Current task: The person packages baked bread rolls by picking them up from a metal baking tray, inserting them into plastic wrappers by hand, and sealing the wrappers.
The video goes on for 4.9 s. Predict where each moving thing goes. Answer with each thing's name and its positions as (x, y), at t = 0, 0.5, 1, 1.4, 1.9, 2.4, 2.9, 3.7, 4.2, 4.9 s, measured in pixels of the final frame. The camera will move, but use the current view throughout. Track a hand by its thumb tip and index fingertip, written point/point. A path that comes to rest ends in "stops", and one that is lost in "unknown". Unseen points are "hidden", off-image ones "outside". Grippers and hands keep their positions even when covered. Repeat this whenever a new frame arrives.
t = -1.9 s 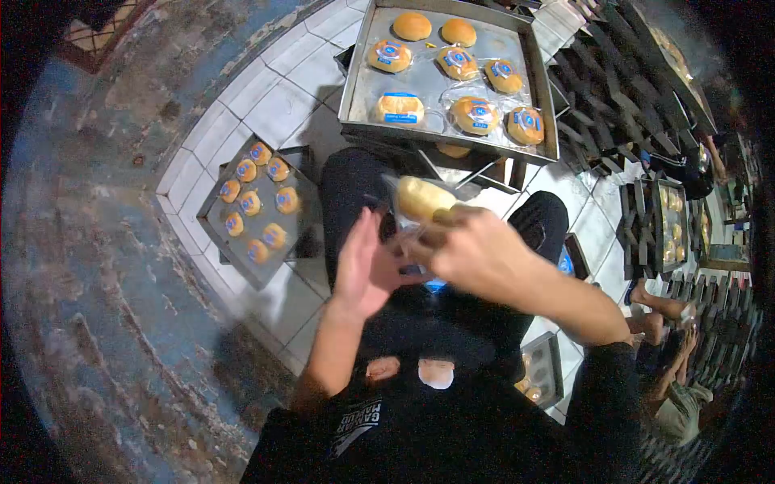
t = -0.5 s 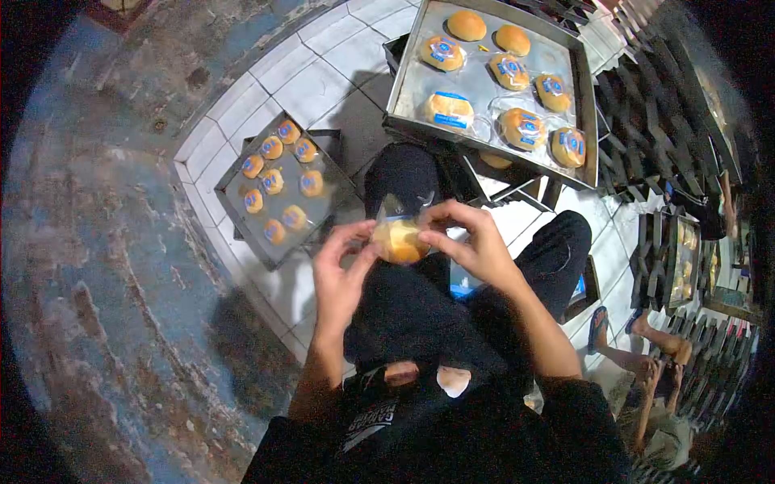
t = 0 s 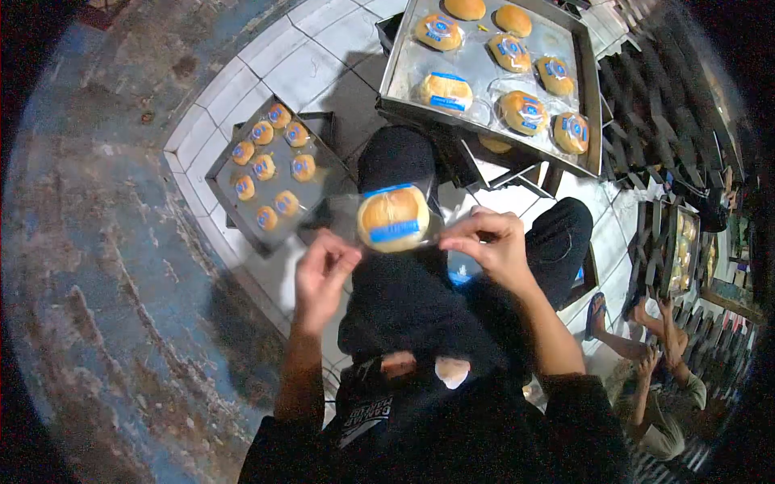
bread roll in clear wrapper: (394, 218) (400, 250) (543, 73) (553, 32) stops
clear wrapper with blue label: hidden hidden hidden hidden hidden (461, 257) (480, 249) (390, 226) (416, 238) (375, 165)
left hand: (357, 251)/(350, 259) (372, 267)/(370, 269) (381, 264)/(364, 244) (373, 263)/(356, 246) (414, 248)/(399, 230) (434, 266)/(424, 240) (458, 256)/(462, 253) (365, 239)/(364, 236) (390, 243)/(388, 242) (345, 188)/(343, 188)
right hand: (443, 243)/(445, 234) (433, 253)/(424, 243) (568, 94)/(586, 82) (568, 98)/(565, 90) (465, 276)/(470, 276) (482, 276)/(489, 276) (533, 233)/(557, 234) (479, 263)/(473, 245) (543, 235)/(554, 190) (442, 133)/(443, 133)

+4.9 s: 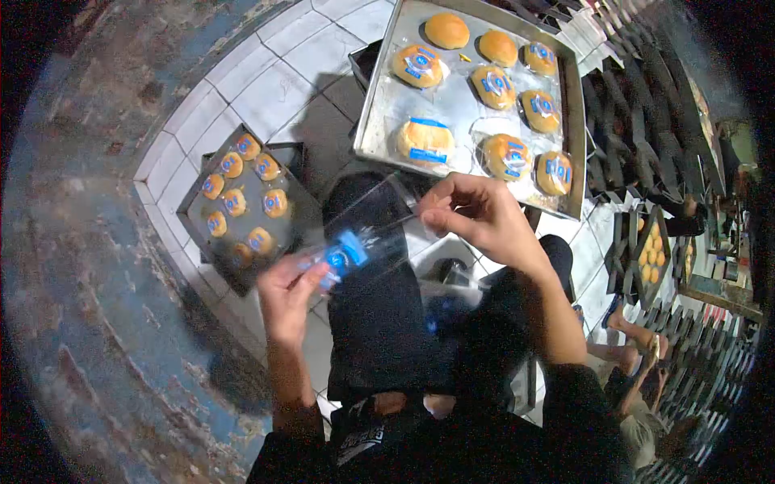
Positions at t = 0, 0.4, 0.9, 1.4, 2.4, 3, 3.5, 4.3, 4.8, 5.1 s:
golden bread roll: (447, 31) (445, 30) (438, 136) (469, 305) (400, 269) (331, 266) (353, 287) (384, 332) (381, 302) (387, 322)
clear wrapper with blue label: (354, 247) (348, 233) (344, 237) (425, 329) (398, 269) (334, 258) (354, 280) (382, 322) (381, 300) (386, 319)
left hand: (323, 266)/(321, 263) (316, 254)/(307, 247) (317, 260)/(316, 254) (390, 354)/(388, 291) (352, 282)/(395, 247) (274, 297)/(327, 250) (329, 321)/(312, 290) (332, 319)/(326, 321) (356, 332)/(354, 337) (354, 328)/(345, 316)
right hand: (426, 219)/(427, 215) (447, 15)/(463, 22) (458, 121)/(427, 87) (489, 352)/(497, 274) (428, 402)/(408, 387) (424, 433)/(417, 417) (389, 319)/(390, 311) (421, 306)/(420, 299) (422, 322)/(424, 317) (421, 323)/(408, 314)

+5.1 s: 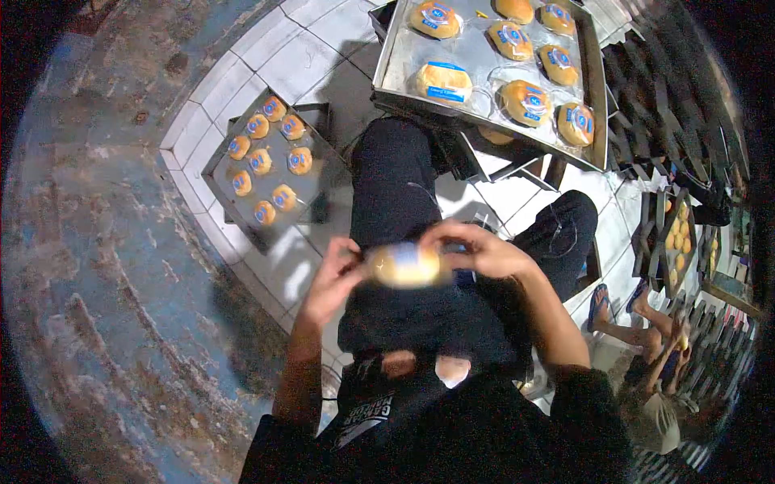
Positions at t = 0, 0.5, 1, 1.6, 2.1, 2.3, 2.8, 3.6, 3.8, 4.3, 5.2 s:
golden bread roll: (404, 265) outside outside stops
golden bread roll: (513, 8) (513, 8) (513, 8) (513, 8) (513, 8) (514, 3) (475, 8) (459, 254) (447, 289) (415, 184) (354, 178)
clear wrapper with blue label: (404, 264) outside outside stops
clear wrapper with blue label: hidden hidden hidden (484, 235) (414, 172) (390, 171) (375, 152) (471, 291) (467, 305) (423, 212) (354, 206)
left hand: (368, 263)/(360, 252) (377, 253)/(358, 238) (374, 258)/(357, 245) (466, 249)/(468, 227) (393, 193)/(395, 188) (370, 194)/(369, 187) (356, 174)/(356, 166) (447, 316)/(459, 249) (455, 326)/(471, 264) (359, 181)/(417, 153) (290, 187)/(319, 143)
right hand: (437, 256)/(424, 245) outside (479, 236)/(486, 209) (543, 213)/(545, 209) (544, 84)/(538, 94) outside/(525, 3) outside (506, 302)/(501, 234) (500, 335)/(493, 290) (439, 319)/(422, 298) (387, 359)/(380, 332)

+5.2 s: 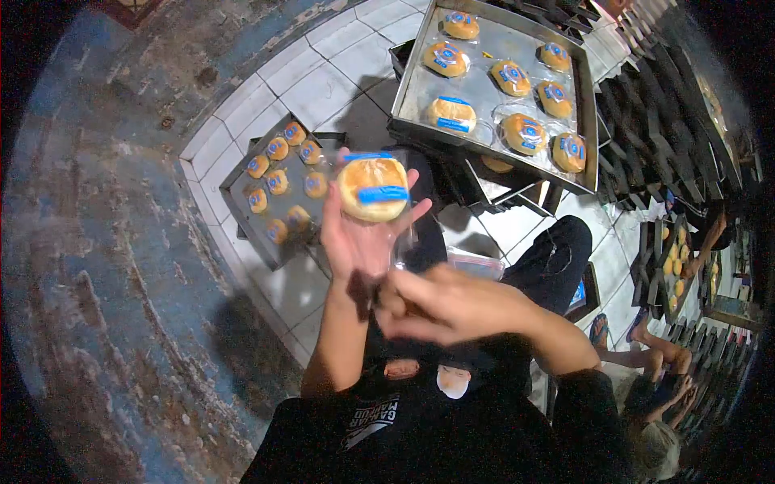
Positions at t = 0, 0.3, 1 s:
golden bread roll: (373, 189) (363, 195) (408, 244)
clear wrapper with blue label: (377, 200) (364, 199) (407, 237)
left hand: (323, 183)/(348, 152) (309, 201)/(354, 171) (368, 233)/(358, 235)
right hand: (397, 333)/(393, 305) (399, 249)/(394, 224) (441, 213)/(440, 211)

